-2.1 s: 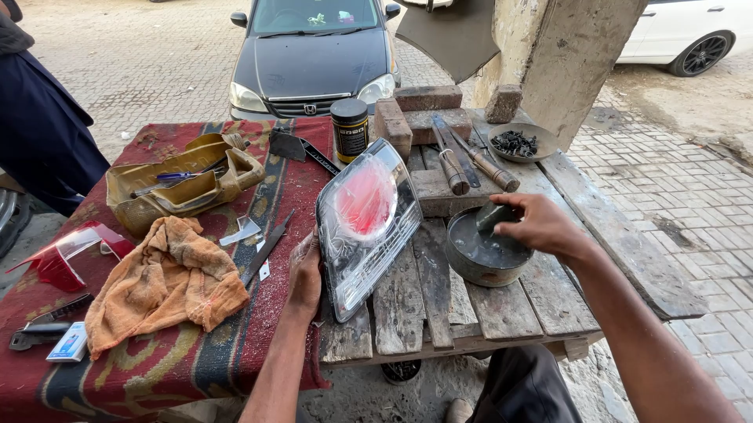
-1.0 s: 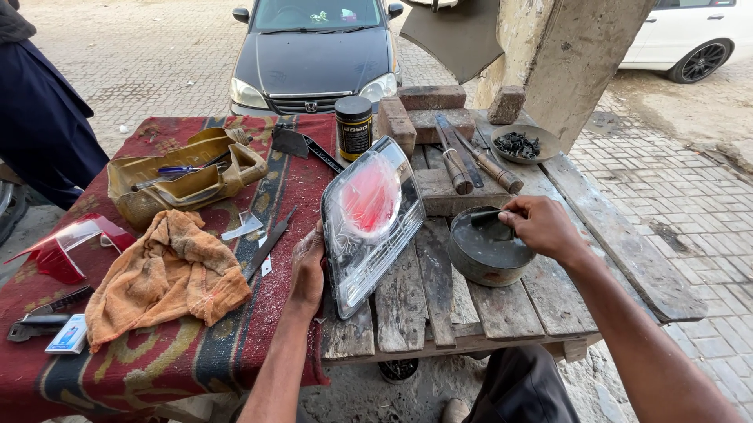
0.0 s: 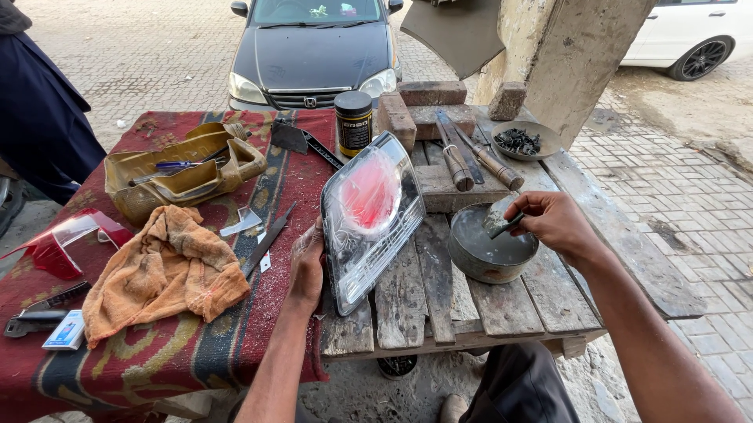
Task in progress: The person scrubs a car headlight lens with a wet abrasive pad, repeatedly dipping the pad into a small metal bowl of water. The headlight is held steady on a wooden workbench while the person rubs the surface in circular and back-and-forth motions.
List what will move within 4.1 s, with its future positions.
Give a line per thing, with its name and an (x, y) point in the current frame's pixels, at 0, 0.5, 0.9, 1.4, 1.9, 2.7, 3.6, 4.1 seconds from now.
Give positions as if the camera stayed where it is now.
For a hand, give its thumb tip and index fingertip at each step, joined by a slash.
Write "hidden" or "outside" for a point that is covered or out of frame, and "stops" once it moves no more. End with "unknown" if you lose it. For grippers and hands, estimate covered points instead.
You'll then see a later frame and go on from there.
dark sandpaper piece: (502, 223) (510, 225) (489, 247) (490, 246) (496, 225) (486, 221) (497, 210) (506, 205)
right hand: (512, 224)/(507, 216) (501, 234)/(494, 210) (500, 247)/(485, 244) (501, 238)/(487, 234) (506, 208)/(498, 205) (478, 243)/(473, 218) (500, 209)/(498, 204) (512, 188)/(508, 179)

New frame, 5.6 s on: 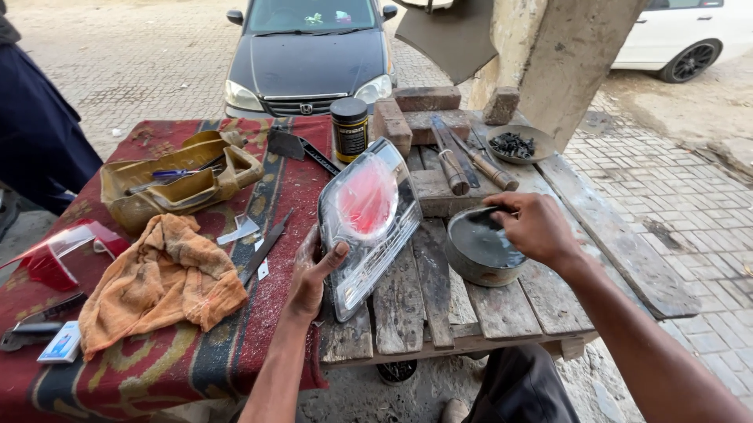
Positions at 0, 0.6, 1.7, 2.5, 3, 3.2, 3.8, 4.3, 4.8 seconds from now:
dark sandpaper piece: (492, 220) (480, 212) (336, 220) (352, 197) (344, 228) (346, 227) (329, 224) (363, 197) (369, 195)
left hand: (353, 244)/(349, 224) (356, 252)/(342, 222) (378, 280)/(352, 222) (375, 270)/(362, 219) (367, 285)/(350, 219) (365, 287)/(353, 215) (364, 262)/(366, 233) (382, 275)/(361, 223) (375, 279)/(360, 237)
right hand: (491, 220)/(478, 202) (488, 217)/(479, 204) (327, 301)/(341, 210) (352, 242)/(351, 184) (349, 298)/(342, 229) (338, 296)/(337, 215) (329, 277)/(314, 226) (344, 246)/(352, 191) (358, 246)/(355, 192)

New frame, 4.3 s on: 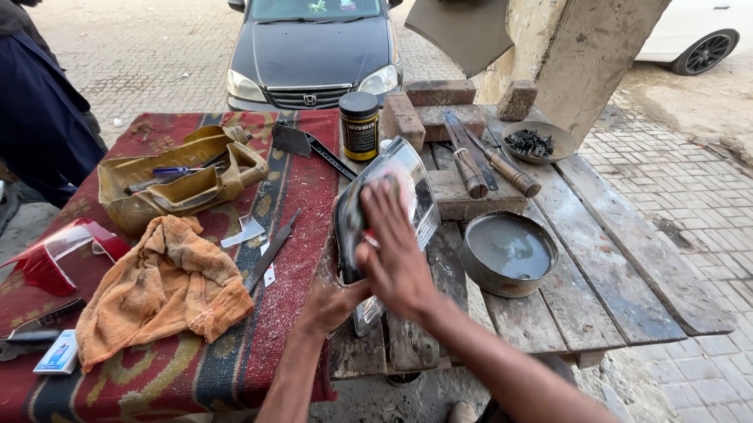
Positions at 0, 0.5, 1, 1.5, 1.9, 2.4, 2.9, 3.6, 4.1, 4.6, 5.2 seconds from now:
dark sandpaper piece: (376, 200) (382, 197) (350, 248) (356, 199) (340, 226) (355, 234) (368, 219) (362, 218) (341, 219) (376, 217) (372, 218)
left hand: (394, 282)/(373, 226) (387, 285)/(371, 241) (389, 285)/(368, 233) (389, 281)/(370, 231) (388, 274)/(374, 218) (381, 288)/(370, 224) (392, 280)/(382, 219) (401, 275)/(380, 228) (405, 284)/(383, 235) (395, 271)/(371, 214) (383, 284)/(356, 218)
right hand: (356, 252)/(364, 193) (370, 252)/(367, 193) (347, 315)/(347, 247) (357, 234)/(348, 188) (358, 263)/(333, 220) (366, 281)/(348, 236) (368, 268)/(360, 213) (363, 250)/(352, 205) (349, 255)/(328, 220) (368, 271)/(359, 213) (356, 282)/(355, 215)

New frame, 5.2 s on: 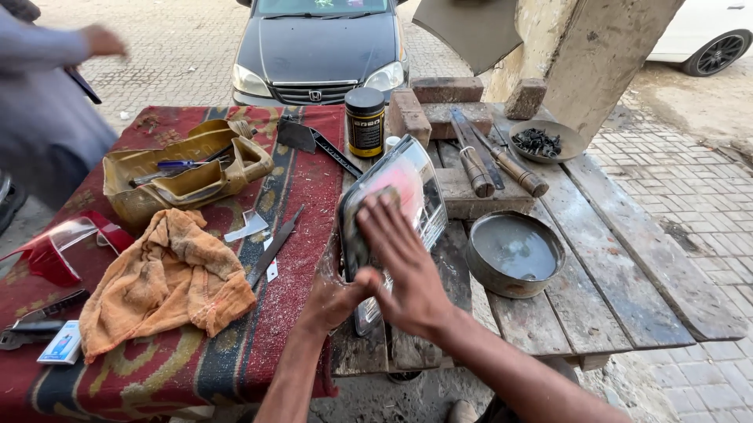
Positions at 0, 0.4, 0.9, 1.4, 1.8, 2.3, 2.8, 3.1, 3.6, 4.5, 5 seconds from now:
dark sandpaper piece: (373, 215) (356, 209) (348, 231) (339, 243) (371, 197) (352, 221) (339, 242) (339, 232) (341, 229) (356, 243) (389, 195)
left hand: (384, 281)/(358, 215) (386, 283)/(367, 235) (386, 278)/(375, 226) (390, 280)/(373, 229) (376, 279)/(355, 221) (384, 279)/(362, 214) (388, 283)/(371, 238) (390, 289)/(372, 229) (388, 283)/(370, 229) (389, 280)/(376, 225) (386, 290)/(370, 236)
right hand: (356, 279)/(357, 212) (354, 250)/(349, 197) (345, 278)/(335, 224) (337, 300)/(323, 242) (372, 235)/(360, 187) (352, 266)/(341, 215) (338, 296)/(322, 246) (347, 273)/(329, 231) (348, 276)/(331, 226) (357, 300)/(346, 244) (380, 238)/(379, 183)

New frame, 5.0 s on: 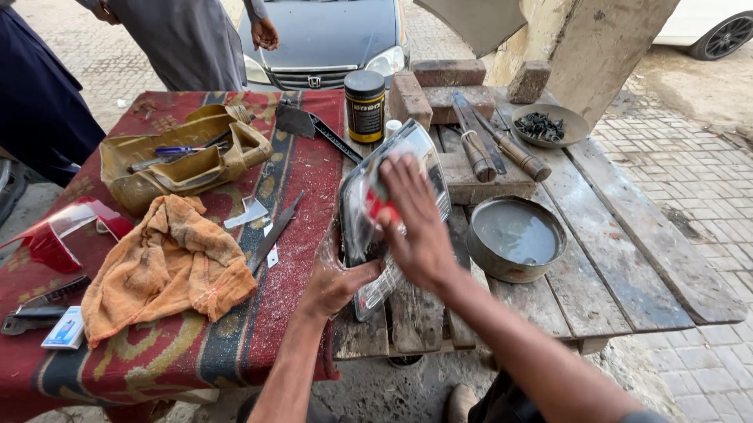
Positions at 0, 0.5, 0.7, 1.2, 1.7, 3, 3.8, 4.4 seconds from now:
dark sandpaper piece: (392, 176) (377, 186) (344, 217) (382, 178) (368, 225) (369, 234) (365, 178) (355, 189)
left hand: (388, 272)/(372, 218) (382, 283)/(363, 228) (377, 261)/(376, 203) (386, 274)/(366, 214) (390, 278)/(360, 204) (380, 266)/(372, 218) (388, 276)/(369, 224) (384, 273)/(370, 228)
right hand: (382, 219)/(381, 164) (382, 221)/(363, 179) (347, 270)/(329, 215) (382, 225)/(373, 168) (369, 280)/(358, 218) (362, 300)/(362, 240) (369, 210)/(359, 162) (372, 220)/(359, 178)

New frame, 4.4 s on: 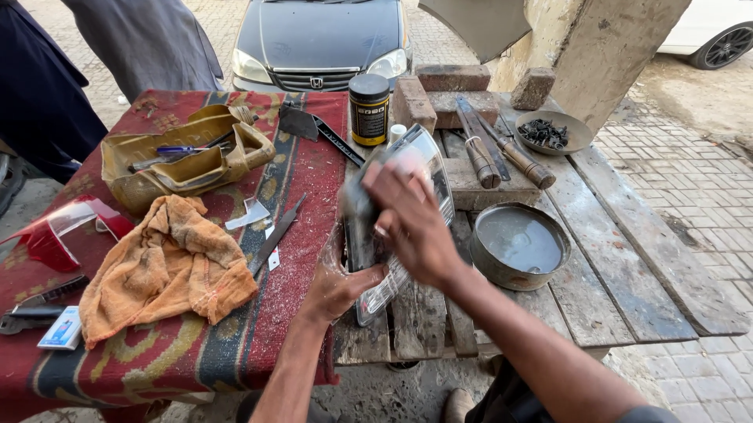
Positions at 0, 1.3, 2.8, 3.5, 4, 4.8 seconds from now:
dark sandpaper piece: (364, 192) (372, 229) (357, 228) (368, 220) (393, 207) (381, 220)
left hand: (390, 277)/(377, 231) (398, 282)/(365, 211) (397, 275)/(382, 218) (393, 271)/(371, 215) (390, 280)/(366, 214) (393, 272)/(349, 195)
right hand: (379, 224)/(368, 181) (383, 270)/(367, 225) (359, 287)/(352, 226) (375, 260)/(360, 210) (395, 259)/(386, 203) (388, 264)/(379, 216)

